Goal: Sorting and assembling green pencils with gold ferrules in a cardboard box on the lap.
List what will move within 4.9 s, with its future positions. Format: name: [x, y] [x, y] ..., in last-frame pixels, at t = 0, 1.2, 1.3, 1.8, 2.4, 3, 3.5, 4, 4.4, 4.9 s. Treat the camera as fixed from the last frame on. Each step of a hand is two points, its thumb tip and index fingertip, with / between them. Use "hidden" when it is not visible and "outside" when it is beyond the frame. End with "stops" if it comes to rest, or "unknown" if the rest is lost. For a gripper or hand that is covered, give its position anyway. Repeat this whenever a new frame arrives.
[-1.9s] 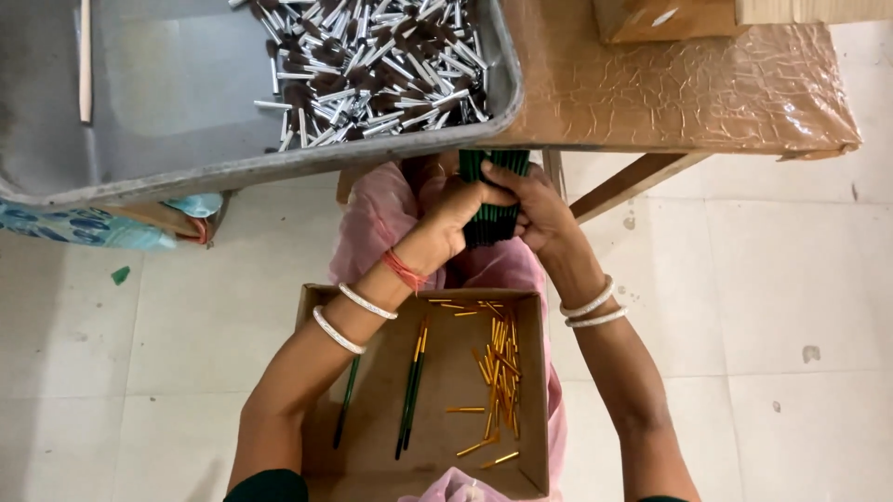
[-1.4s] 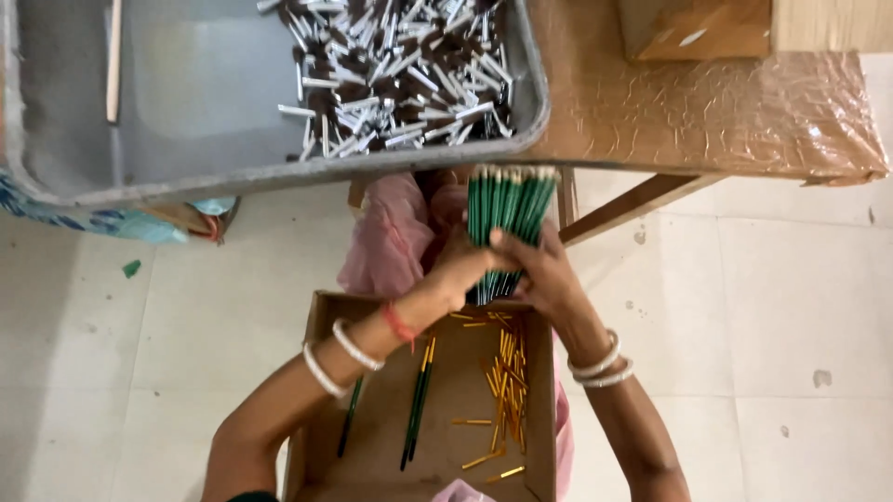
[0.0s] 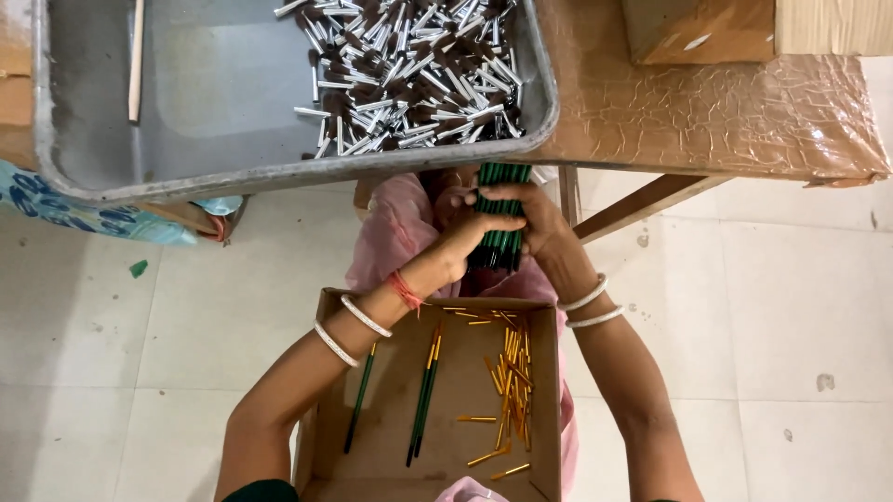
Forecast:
bundle of green handles: [500, 213] [515, 235] [539, 242] [690, 86] [597, 221] [418, 386] [388, 406] [387, 422] [393, 413] [356, 418]
green brush handle: hidden hidden hidden hidden hidden [415, 395] [391, 409] [410, 419] [415, 418] [382, 365]
gold ferrule with bristles: hidden hidden hidden hidden hidden hidden [499, 378] [487, 357] [477, 373] [410, 339]
left hand: [519, 225]/[518, 223] [523, 286]/[528, 242] [545, 297]/[552, 232] [666, 152]/[686, 68] [593, 282]/[596, 247] [436, 428]/[431, 413] [411, 442]/[412, 429] [407, 461]/[416, 437] [413, 458]/[414, 448] [347, 440]/[348, 393]
right hand: [486, 191]/[479, 182] [487, 253]/[491, 223] [507, 263]/[515, 231] [633, 118]/[669, 77] [548, 256]/[549, 207] [493, 372]/[506, 369] [489, 370]/[488, 358] [508, 347]/[509, 335] [495, 360]/[499, 352] [502, 349]/[499, 336]

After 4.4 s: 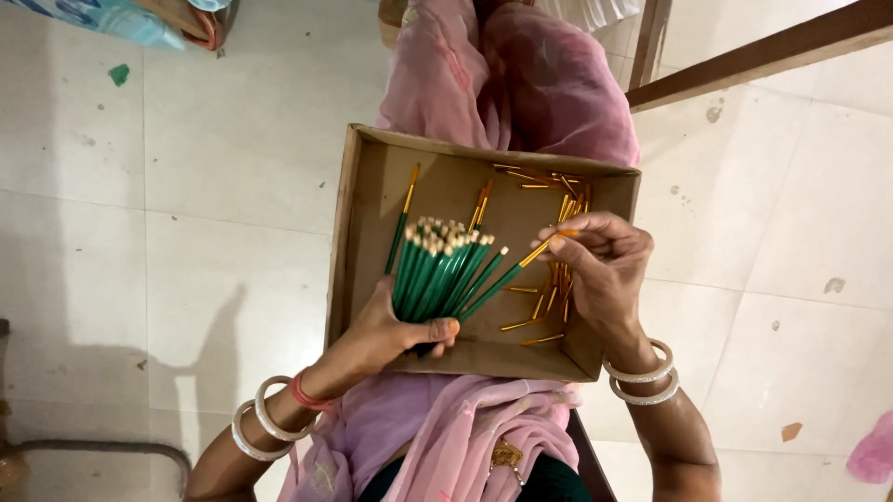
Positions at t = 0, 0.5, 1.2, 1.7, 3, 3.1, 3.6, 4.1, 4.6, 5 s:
bundle of green handles: [434, 282] [394, 282] [419, 281] [421, 285] [407, 277] [408, 279] [415, 280] [390, 271] [426, 288] [430, 287]
green brush handle: [490, 293] [447, 225] [447, 225] [447, 225] hidden hidden hidden hidden hidden hidden
gold ferrule with bristles: [544, 248] [464, 201] [464, 201] [464, 201] [464, 201] [464, 201] [464, 201] [464, 201] hidden hidden
green brush handle: [477, 283] [480, 285] [485, 287] [482, 302] [452, 242] [452, 242] [452, 242] [452, 242] hidden hidden
gold ferrule with bristles: hidden hidden [573, 232] [544, 252] [474, 200] stops
green brush handle: hidden hidden [476, 281] [467, 293] [464, 286] [474, 290] [479, 315] [439, 235] stops
gold ferrule with bristles: hidden hidden hidden hidden hidden hidden [523, 270] [457, 197] stops
gold ferrule with bristles: hidden hidden hidden hidden hidden hidden hidden hidden [541, 248] [523, 262]
left hand: [455, 329]/[454, 318] [382, 304]/[385, 255] [448, 321]/[451, 310] [443, 324]/[449, 322] [433, 309]/[433, 304] [436, 313]/[436, 310] [442, 319]/[443, 318] [383, 292]/[382, 258] [450, 324]/[450, 318] [448, 330]/[454, 316]
right hand: [559, 237]/[564, 227] [561, 226]/[559, 210] [577, 237]/[574, 220] [554, 242]/[547, 233] [578, 231]/[560, 203] [566, 235]/[556, 213] [539, 254]/[528, 245] [546, 235]/[535, 221] [555, 244]/[548, 235] [551, 259]/[532, 248]

